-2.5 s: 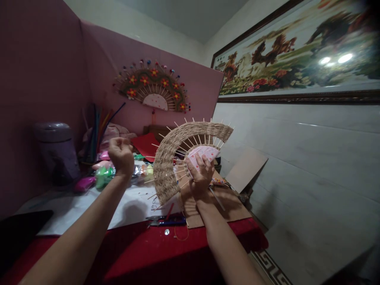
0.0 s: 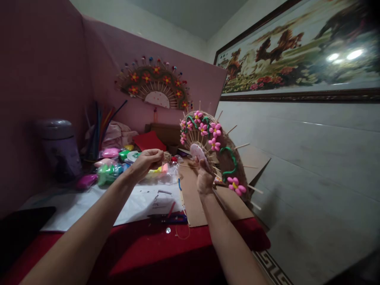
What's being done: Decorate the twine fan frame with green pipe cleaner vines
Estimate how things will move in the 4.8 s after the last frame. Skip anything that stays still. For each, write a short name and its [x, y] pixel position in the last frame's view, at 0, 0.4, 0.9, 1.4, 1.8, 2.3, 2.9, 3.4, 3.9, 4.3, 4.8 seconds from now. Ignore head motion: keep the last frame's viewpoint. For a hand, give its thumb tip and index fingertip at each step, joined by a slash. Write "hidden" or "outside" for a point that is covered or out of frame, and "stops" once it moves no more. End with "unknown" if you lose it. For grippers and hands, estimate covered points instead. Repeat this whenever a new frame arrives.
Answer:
twine fan with pink flowers and green vine: [201, 148] [203, 148] [196, 148] [194, 147] stops
left hand: [167, 154]/[161, 161] [167, 125]/[167, 138] [179, 157]/[175, 157] [179, 131]/[175, 142] [171, 157]/[167, 157] [174, 128]/[174, 139] [165, 138]/[163, 144] [161, 141]/[159, 140] [154, 137]/[154, 137] [155, 139]/[153, 139] [156, 143]/[159, 140]

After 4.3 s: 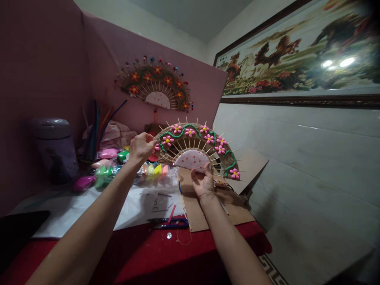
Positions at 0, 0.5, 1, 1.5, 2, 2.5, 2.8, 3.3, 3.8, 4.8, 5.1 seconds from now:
left hand: [156, 140]/[153, 140] [157, 144]/[160, 141] [163, 142]/[159, 144] [152, 137]/[154, 135] [152, 134]/[150, 134] [163, 145]/[157, 145] [161, 147]/[156, 147] [161, 148]/[155, 149] [162, 147]/[154, 149] stops

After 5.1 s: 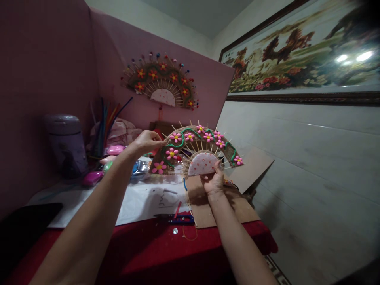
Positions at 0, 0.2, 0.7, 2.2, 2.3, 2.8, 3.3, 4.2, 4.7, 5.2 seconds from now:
left hand: [169, 142]/[161, 146] [168, 140]/[163, 142] [167, 149]/[163, 151] [166, 151]/[165, 152] [165, 151]/[165, 152] [167, 151]/[165, 152] [169, 144]/[165, 147] [166, 146]/[162, 148] [165, 146]/[162, 149] [168, 149]/[164, 148]

